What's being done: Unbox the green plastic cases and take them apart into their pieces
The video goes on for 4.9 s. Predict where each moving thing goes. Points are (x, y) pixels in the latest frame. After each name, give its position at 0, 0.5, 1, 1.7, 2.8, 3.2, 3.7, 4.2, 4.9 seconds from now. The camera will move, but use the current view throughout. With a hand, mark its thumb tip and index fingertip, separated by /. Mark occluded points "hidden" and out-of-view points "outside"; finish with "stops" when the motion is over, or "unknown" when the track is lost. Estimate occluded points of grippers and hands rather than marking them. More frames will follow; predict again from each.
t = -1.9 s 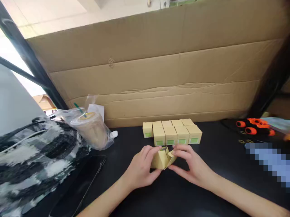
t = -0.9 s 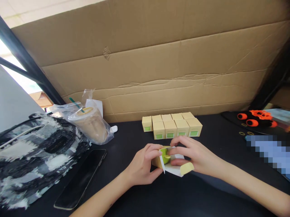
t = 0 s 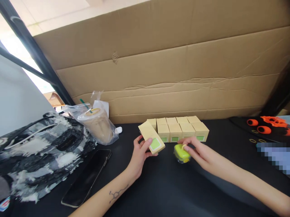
small tan carton with green label: (152, 137) (161, 147) (163, 150) (161, 151) (130, 134) (137, 140) (138, 136) (131, 137) (131, 137)
small tan carton with green label: (152, 122) (152, 122) (152, 122) (152, 122) (152, 122) (151, 127) (147, 124) (180, 161) (172, 164)
left hand: (152, 138)/(144, 135) (162, 146)/(159, 143) (162, 148)/(163, 149) (157, 143)/(167, 146) (137, 132)/(134, 130) (140, 141)/(139, 137) (141, 140)/(139, 135) (152, 139)/(149, 132) (168, 178)/(171, 154)
right hand: (186, 147)/(184, 148) (178, 165)/(171, 159) (182, 167)/(173, 161) (182, 179)/(169, 177) (191, 154)/(181, 148) (151, 126)/(149, 120) (146, 123)/(146, 117) (184, 166)/(179, 145) (186, 172)/(186, 157)

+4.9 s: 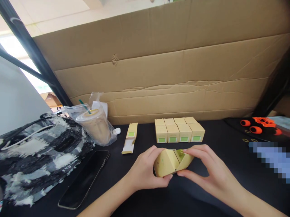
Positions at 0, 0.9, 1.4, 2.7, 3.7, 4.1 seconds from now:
small tan carton with green label: (170, 162) (174, 164) (172, 164) (161, 149) (162, 150) (167, 150)
green plastic case: hidden (174, 165) (173, 165) (195, 155) stops
left hand: (167, 177)/(169, 154) (166, 172)/(168, 170) (165, 171)/(169, 168) (164, 150)/(159, 148) (159, 147)/(168, 149) (165, 154)/(169, 151)
right hand: (184, 171)/(183, 156) (188, 170)/(177, 166) (183, 168)/(176, 166) (186, 165)/(174, 162) (183, 179)/(170, 173) (182, 170)/(181, 173)

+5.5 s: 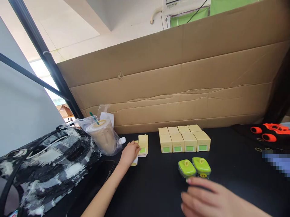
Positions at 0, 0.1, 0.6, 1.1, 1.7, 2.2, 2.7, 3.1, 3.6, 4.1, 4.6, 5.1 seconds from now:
small tan carton with green label: (141, 146) (141, 146) (139, 141) (135, 133) (152, 142) stops
small tan carton with green label: (166, 143) (166, 143) (164, 146) (169, 151) (175, 174) (174, 171) (174, 171) (176, 171) (157, 147) (163, 154) (166, 159) (166, 158)
green plastic case: hidden hidden hidden hidden hidden hidden (175, 172) (181, 178) (201, 172) (189, 192) stops
left hand: (141, 148)/(139, 147) (144, 149)/(140, 150) (144, 148)/(141, 146) (145, 142)/(144, 134) (172, 185)/(178, 166) (170, 184)/(174, 162) (170, 183)/(174, 180) (171, 185)/(172, 187) (157, 159)/(150, 139) (161, 152)/(168, 152) (166, 157)/(177, 161) (166, 158)/(176, 162)
right hand: (195, 210)/(179, 209) (180, 173)/(174, 173) (164, 148)/(165, 143) (175, 157)/(170, 145) (189, 177)/(182, 173) (195, 179)/(187, 183) (187, 188)/(181, 181) (189, 177)/(184, 176) (206, 162)/(211, 169) (191, 176)/(179, 166) (196, 177)/(179, 171) (195, 177)/(180, 171)

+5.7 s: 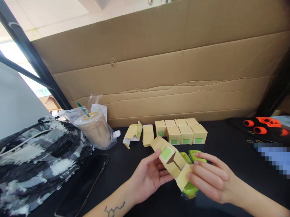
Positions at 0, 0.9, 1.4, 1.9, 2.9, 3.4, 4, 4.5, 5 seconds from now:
small tan carton with green label: (169, 158) (133, 125) (135, 129) (141, 129) stops
small tan carton with green label: (160, 128) (160, 128) (160, 128) (161, 125) (172, 157) (176, 162) (180, 157) (180, 157) (177, 153)
green plastic case: hidden hidden hidden hidden hidden hidden hidden (182, 166) (182, 158)
left hand: (161, 151)/(172, 156) (134, 119)/(130, 117) (138, 121)/(135, 115) (161, 125)/(158, 119) (164, 165)/(172, 147) (169, 171)/(179, 153) (166, 167)/(181, 157) (167, 171)/(181, 172) (168, 163)/(181, 169)
right hand: (197, 172)/(191, 179) (196, 200)/(182, 194) (199, 196)/(188, 193) (201, 169)/(191, 167) (194, 174)/(189, 168) (191, 171)/(181, 159) (190, 169)/(182, 159) (190, 170)/(186, 162) (192, 161)/(192, 166)

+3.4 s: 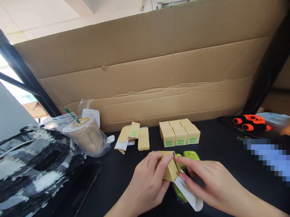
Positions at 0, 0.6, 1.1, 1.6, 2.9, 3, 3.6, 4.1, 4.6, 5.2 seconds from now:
small tan carton with green label: (169, 167) (170, 162) (171, 162) (166, 157) (158, 152) (160, 154) (160, 155) (148, 154) (135, 144) (128, 138)
green plastic case: hidden hidden (176, 169) (176, 161) (202, 182) stops
left hand: (164, 175)/(173, 156) (161, 172)/(175, 160) (162, 175)/(175, 175) (162, 167)/(175, 173) (157, 148)/(164, 146) (160, 150)/(167, 149) (156, 147)/(166, 148) (152, 141)/(150, 143) unknown
right hand: (185, 174)/(175, 162) (184, 171)/(176, 161) (184, 173)/(180, 164) (185, 164)/(186, 169) (187, 166)/(174, 162) (187, 167)/(173, 165) (199, 188)/(183, 186) outside (185, 152)/(180, 153) (168, 139)/(166, 131)

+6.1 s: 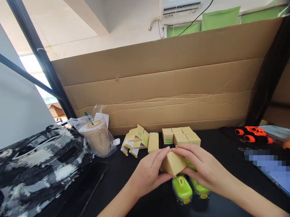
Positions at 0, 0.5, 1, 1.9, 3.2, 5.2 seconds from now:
small tan carton with green label: (173, 163) (169, 158) (171, 162) (160, 149) (166, 159) hidden
green plastic case: hidden (166, 156) (174, 168) hidden (207, 163) (207, 163)
left hand: (172, 175)/(172, 149) (163, 166)/(167, 163) (165, 169)/(169, 176) (161, 156)/(149, 143) (162, 155)/(173, 159) unknown
right hand: (182, 163)/(174, 151) (186, 177)/(178, 178) (184, 169)/(179, 167) unknown

